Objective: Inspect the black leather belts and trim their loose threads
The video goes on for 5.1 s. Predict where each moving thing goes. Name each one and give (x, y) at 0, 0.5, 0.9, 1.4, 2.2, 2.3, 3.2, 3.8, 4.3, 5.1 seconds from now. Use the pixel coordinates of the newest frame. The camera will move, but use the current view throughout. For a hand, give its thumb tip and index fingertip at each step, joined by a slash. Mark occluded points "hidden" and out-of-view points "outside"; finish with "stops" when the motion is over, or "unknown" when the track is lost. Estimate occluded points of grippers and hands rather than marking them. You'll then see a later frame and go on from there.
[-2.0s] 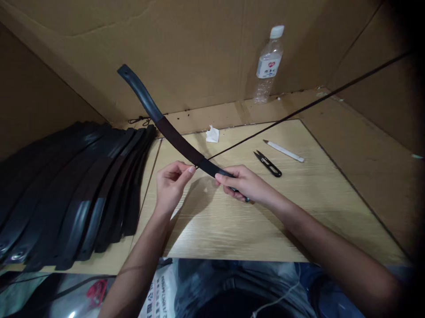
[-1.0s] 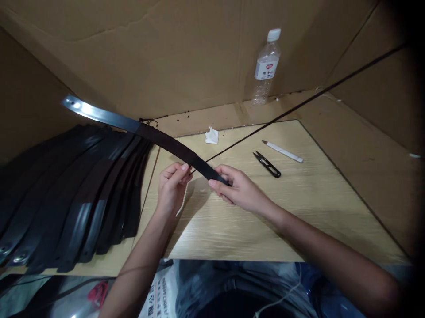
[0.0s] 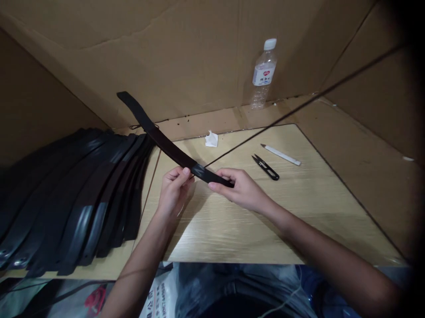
curved black strap with cord-wrapped middle: (171, 150) (175, 145) (167, 154) (172, 155) (167, 159) (166, 160) (148, 163) (139, 166) (144, 166) (162, 168)
black thread snips: (266, 168) (266, 168) (266, 168) (266, 168) (266, 168) (266, 168) (266, 168) (262, 163) (227, 174) (214, 184)
long dark cord: (302, 107) (305, 107) (324, 113) (339, 99) (331, 94) (326, 98) (323, 150) (320, 83) (316, 106) (317, 150)
left hand: (190, 169)/(185, 182) (191, 166)/(190, 175) (194, 169)/(192, 175) (190, 169)/(183, 183) (191, 168)/(189, 176) (192, 168)/(190, 176) (170, 164)/(174, 171) (167, 161)/(169, 166) (172, 163)/(173, 165) (187, 167)/(189, 177)
right hand: (209, 185)/(214, 187) (214, 181)/(216, 180) (210, 186)/(216, 182) (211, 179)/(215, 188) (216, 175)/(215, 160) (217, 175)/(216, 162) (226, 184)/(221, 191) (256, 166)/(267, 168) (223, 176)/(221, 175) (208, 183)/(206, 181)

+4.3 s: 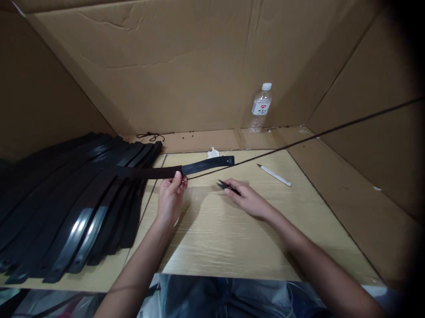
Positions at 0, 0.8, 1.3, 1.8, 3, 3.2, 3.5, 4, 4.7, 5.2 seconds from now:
curved black strap with cord-wrapped middle: (157, 173) (173, 176) (172, 176) (172, 176) (174, 177) stops
black thread snips: (230, 187) (219, 196) stops
long dark cord: (303, 140) (305, 174) (304, 173) (304, 173) (304, 175) (303, 173) (303, 176) (302, 174) (302, 179) (302, 178)
left hand: (182, 173)/(182, 175) (195, 178)/(195, 187) (195, 178)/(194, 188) (195, 179)/(195, 187) (197, 179)/(194, 194) (196, 179)/(194, 195) (197, 179)/(192, 197) stops
right hand: (225, 190)/(222, 189) (211, 194)/(208, 193) (212, 196)/(209, 195) (212, 196)/(209, 194) (213, 196)/(212, 202) (213, 195)/(214, 204) (212, 196)/(214, 205) (212, 198)/(209, 191) (212, 194)/(213, 202) (212, 194)/(213, 203)

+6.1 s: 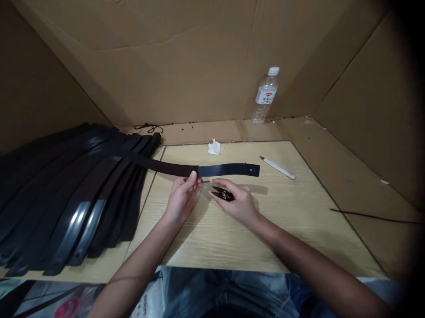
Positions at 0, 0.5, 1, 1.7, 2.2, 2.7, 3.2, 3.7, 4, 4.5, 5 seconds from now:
curved black strap with cord-wrapped middle: (174, 170) (184, 171) (185, 171) (193, 171) (190, 167) (192, 166) (192, 166) (189, 171) (193, 168) (192, 172) (193, 175)
black thread snips: (224, 193) (221, 193) (217, 202) (226, 204) (221, 214) (214, 214) (223, 211) (237, 183) (237, 187) (239, 187) (244, 182)
left hand: (197, 172)/(197, 183) (207, 176)/(208, 185) (211, 177)/(209, 187) (217, 183)/(213, 190) (212, 181)/(209, 189) (213, 179)/(210, 186) (218, 184)/(214, 189) (215, 184)/(207, 199) (224, 193)/(224, 179) (225, 200)/(216, 180) (224, 199)/(215, 183)
right hand: (213, 194)/(213, 183) (213, 193)/(212, 188) (221, 199)/(211, 196) (228, 195)/(220, 195) (218, 201)/(223, 207) (216, 202)/(218, 206) (222, 198)/(223, 203) (239, 182)/(232, 180) (236, 187)/(233, 184) (232, 190)/(231, 186) (227, 181)/(231, 185)

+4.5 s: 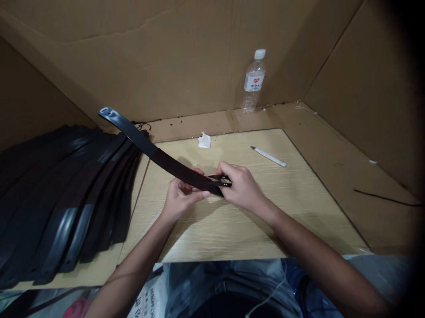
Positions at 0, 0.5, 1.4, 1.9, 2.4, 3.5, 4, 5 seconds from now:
curved black strap with cord-wrapped middle: (177, 169) (179, 172) (172, 170) (170, 170) (171, 173) (164, 171) (166, 176) (167, 180)
black thread snips: (222, 181) (226, 175) (238, 164) (240, 167) stops
white-handled pointed tool: (269, 156) (269, 156) (269, 156) (263, 154) hidden (262, 147) (226, 162) (220, 166)
left hand: (212, 194)/(203, 175) (211, 193)/(202, 178) (203, 189)/(194, 175) (203, 191)/(194, 176) (204, 194)/(194, 177) (198, 190)/(188, 174) stops
right hand: (220, 184)/(218, 180) (214, 175)/(219, 178) (235, 163)/(237, 160) (261, 153)/(262, 152) unknown

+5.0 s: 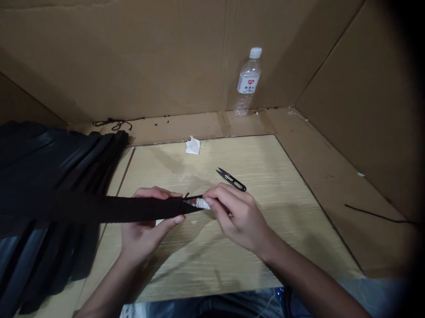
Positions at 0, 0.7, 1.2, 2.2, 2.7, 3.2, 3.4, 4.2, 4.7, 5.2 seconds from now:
curved black strap with cord-wrapped middle: (138, 209) (141, 209) (144, 207) (137, 210) (139, 211) (139, 211) (140, 211) (145, 201) (138, 202) (143, 199)
white-handled pointed tool: (207, 205) (206, 207) (206, 209) (208, 207) (208, 206) (207, 208) (207, 211) (207, 218) (193, 210) (191, 213)
left hand: (184, 215)/(167, 199) (186, 217)/(171, 200) (187, 219)/(175, 201) (183, 212)/(164, 197) (184, 214)/(167, 199) (184, 213)/(166, 198) (184, 214)/(166, 199) (190, 226)/(181, 204) (185, 219)/(174, 199) (188, 220)/(176, 198)
right hand: (211, 201)/(207, 205) (213, 204)/(204, 207) (208, 204)/(201, 208) (203, 207)/(198, 204) (203, 207)/(199, 206) (201, 210)/(198, 209) (201, 211)/(198, 211) (199, 216)/(196, 218) (204, 216)/(188, 207) (204, 219)/(186, 209)

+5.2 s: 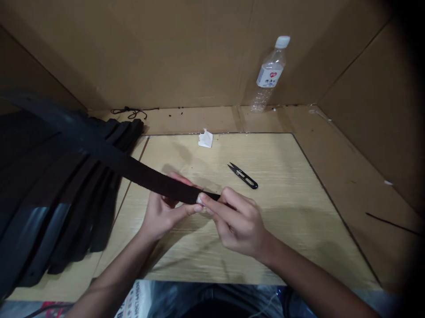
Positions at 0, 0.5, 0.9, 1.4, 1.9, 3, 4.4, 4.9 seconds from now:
curved black strap with cord-wrapped middle: (159, 184) (150, 178) (175, 189) (180, 189) (181, 190) (182, 195) (165, 177) (161, 180)
white-handled pointed tool: (206, 201) (210, 199) (218, 204) (215, 210) (214, 212) (212, 217) (210, 202) (207, 203)
left hand: (201, 208)/(190, 186) (188, 202)/(180, 183) (190, 234)/(196, 198) (188, 241)/(201, 203) (190, 243)/(201, 205) (186, 251)/(200, 211) (192, 226)/(191, 191) (197, 224)/(187, 194)
right hand: (217, 209)/(200, 198) (222, 204)/(207, 195) (229, 201)/(214, 200) (228, 207)/(213, 208) (228, 209)/(214, 210) (225, 214)/(212, 214) (216, 204)/(204, 197) (211, 206)/(202, 199)

